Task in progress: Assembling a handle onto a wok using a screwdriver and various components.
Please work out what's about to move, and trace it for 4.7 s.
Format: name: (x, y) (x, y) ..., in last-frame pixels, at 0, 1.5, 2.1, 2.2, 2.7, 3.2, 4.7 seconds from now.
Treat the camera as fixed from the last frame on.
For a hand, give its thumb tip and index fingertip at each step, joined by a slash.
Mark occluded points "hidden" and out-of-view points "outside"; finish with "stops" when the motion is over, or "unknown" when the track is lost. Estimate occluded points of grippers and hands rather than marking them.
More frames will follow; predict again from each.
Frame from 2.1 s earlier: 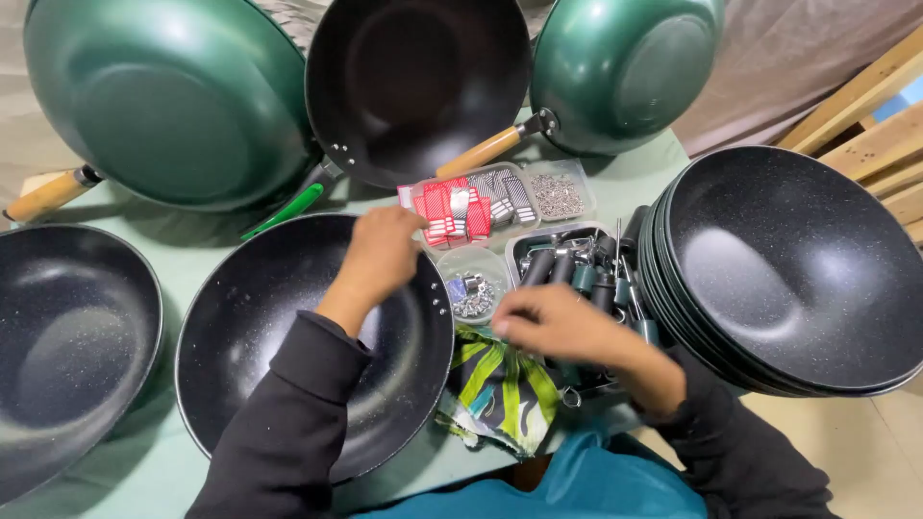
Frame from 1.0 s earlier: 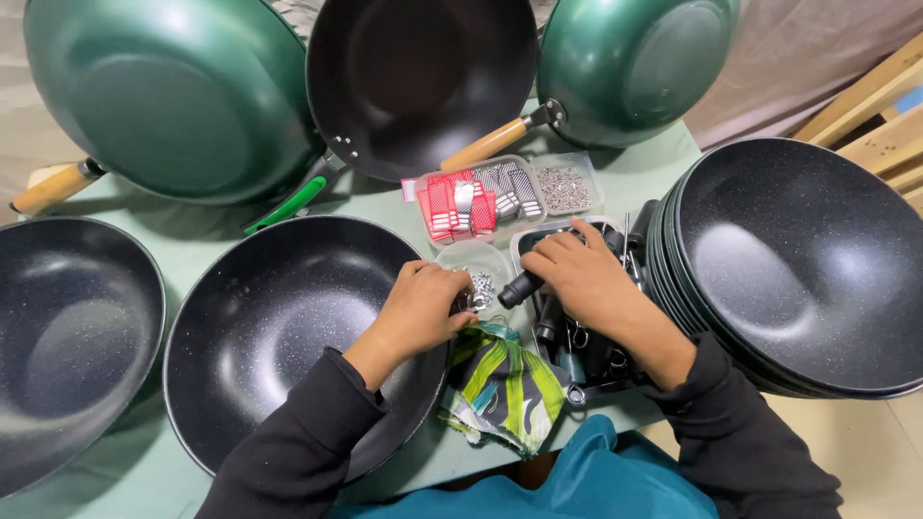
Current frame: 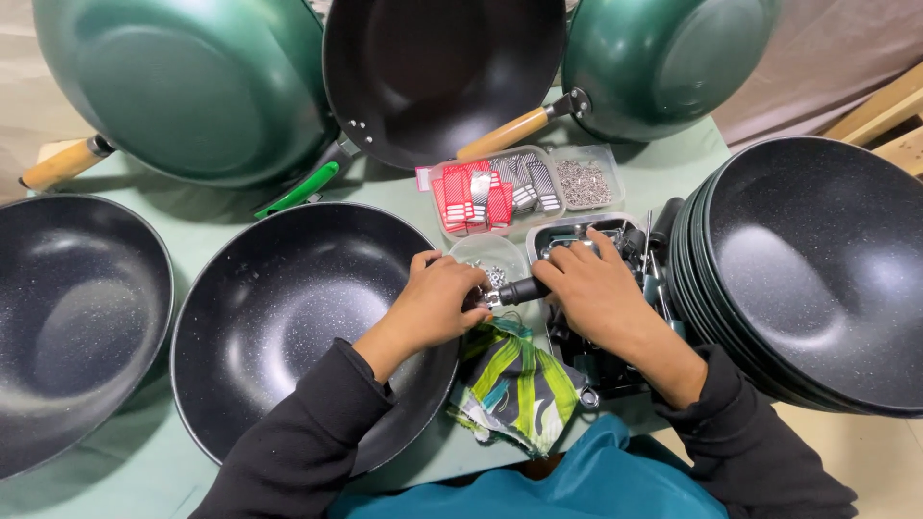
black wok handle: (538, 287) (526, 294) (523, 296) (525, 295) (522, 299) (523, 301) (571, 246)
left hand: (487, 315)/(482, 294) (483, 319)/(480, 290) (474, 283)/(478, 287) (471, 282)/(477, 289) (486, 318)/(482, 293) (485, 318)/(480, 293) (514, 309)/(510, 284)
right hand: (546, 296)/(547, 275) (529, 307)/(534, 289) (520, 312)/(527, 293) (524, 309)/(530, 289) (519, 310)/(524, 292) (519, 311)/(525, 293) (619, 251)/(609, 244)

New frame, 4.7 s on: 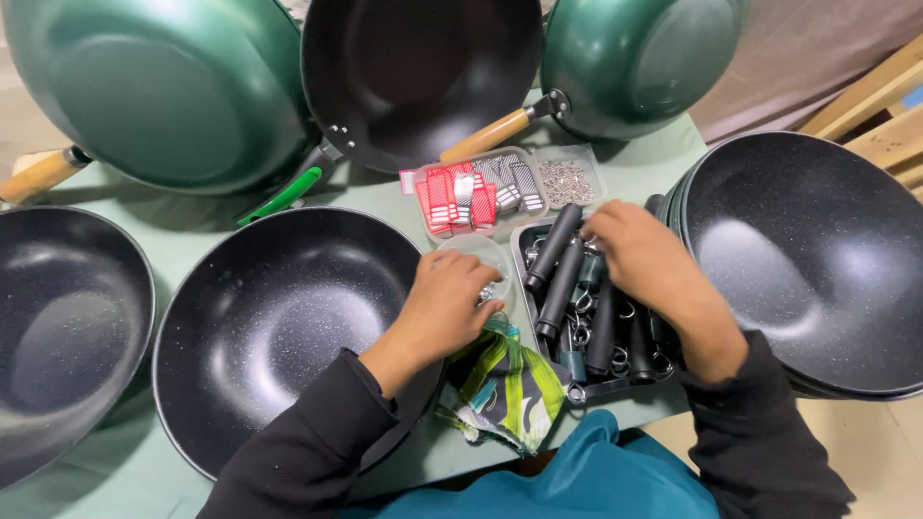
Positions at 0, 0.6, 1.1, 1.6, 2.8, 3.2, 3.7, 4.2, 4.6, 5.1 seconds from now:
yellow-handled screwdriver: hidden hidden hidden hidden hidden hidden hidden (605, 275) (606, 249) (617, 225)
left hand: (500, 305)/(494, 281) (612, 354)/(612, 342) (597, 369)/(594, 344) (590, 365)/(598, 330) (586, 295)/(580, 264) (587, 298)/(581, 266) (589, 302)/(579, 269) (588, 297)/(576, 271) (584, 297)/(571, 273) (576, 258)/(579, 202)
right hand: (601, 245)/(591, 239) (643, 289)/(636, 292) (628, 341)/(631, 332) (623, 326)/(614, 315) (597, 231)/(596, 238) (596, 230)/(595, 233) (597, 230)/(603, 232) (615, 221)/(618, 216) (634, 193)/(640, 183) (681, 192)/(697, 179)

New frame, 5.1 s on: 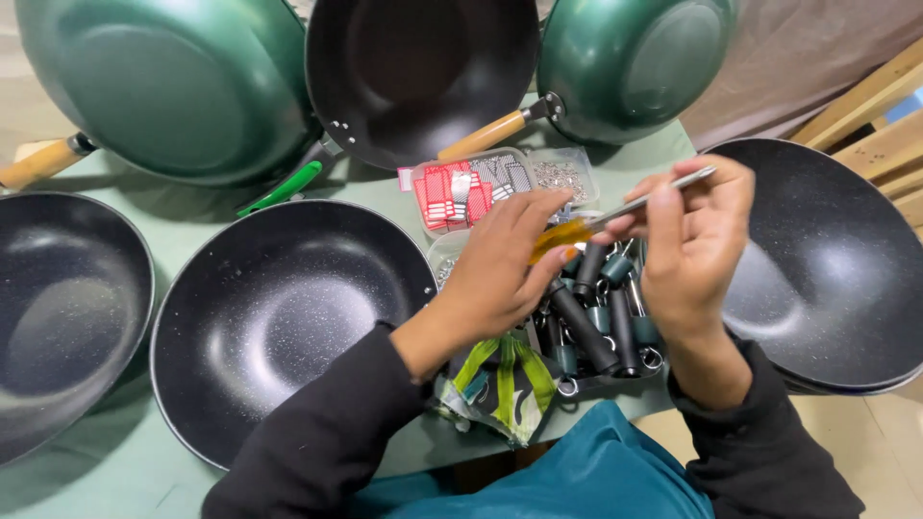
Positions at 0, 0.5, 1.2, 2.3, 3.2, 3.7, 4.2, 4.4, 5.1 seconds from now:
yellow-handled screwdriver: (606, 218) (391, 284) (362, 308) stops
left hand: (567, 249)/(570, 197) (375, 288)/(392, 289) (347, 311)/(354, 310) (348, 317)/(359, 303) stops
right hand: (665, 186)/(680, 174) (472, 277)/(468, 268) (461, 292)/(443, 284) (455, 290)/(441, 283) (430, 295)/(446, 298) (430, 296)/(446, 298) (433, 294)/(446, 297) (433, 293)/(444, 298) (429, 287)/(441, 298)

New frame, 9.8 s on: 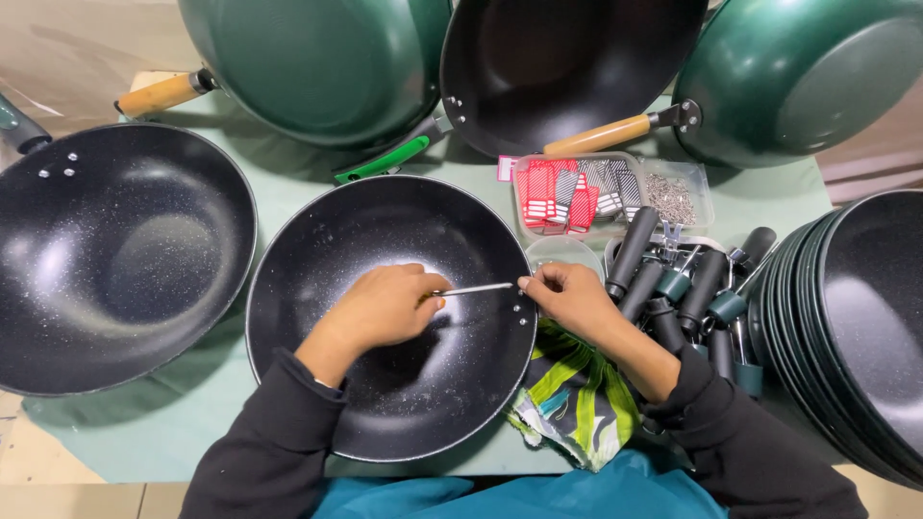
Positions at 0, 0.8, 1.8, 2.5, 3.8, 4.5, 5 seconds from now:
yellow-handled screwdriver: (448, 293) (457, 309) (460, 305) (454, 306) (455, 310) stops
left hand: (441, 298)/(444, 290) (444, 311)/(450, 307) (446, 306)/(455, 302) (441, 310)/(443, 299) (436, 319)/(435, 309) (443, 324)/(443, 305) (441, 332)/(431, 320)
right hand: (527, 283)/(535, 301) (542, 298)/(536, 293) (542, 298)/(536, 295) (541, 296)/(534, 294) (539, 297)/(537, 296) stops

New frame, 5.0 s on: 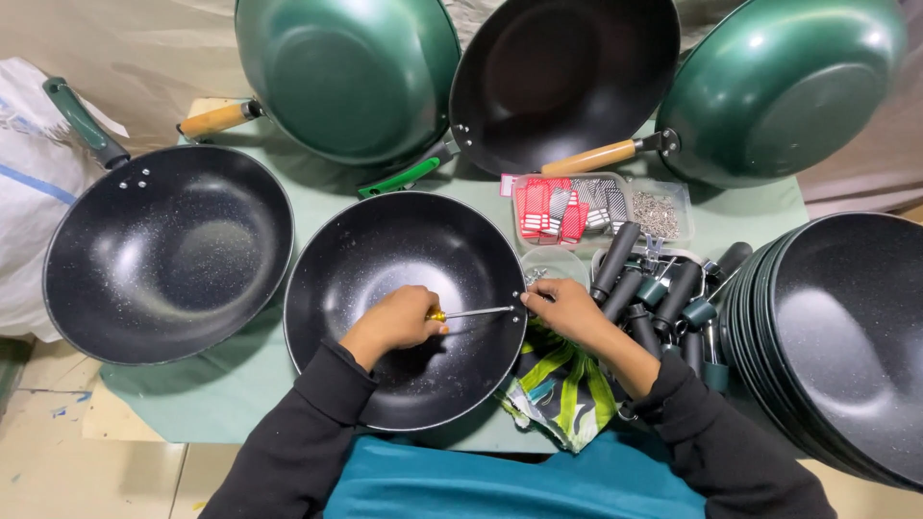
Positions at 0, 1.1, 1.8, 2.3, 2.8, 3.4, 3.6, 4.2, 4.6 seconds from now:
yellow-handled screwdriver: (454, 314) (453, 308) (453, 312) (453, 311) (453, 312) (454, 310) (454, 311) (454, 310) (436, 306)
left hand: (442, 329)/(435, 320) (439, 314)/(437, 307) (439, 325)/(441, 305) (440, 322)/(440, 305) (439, 328)/(429, 310) (448, 319)/(436, 314) (439, 319)/(438, 309) (439, 318)/(441, 304) (429, 312)/(433, 308)

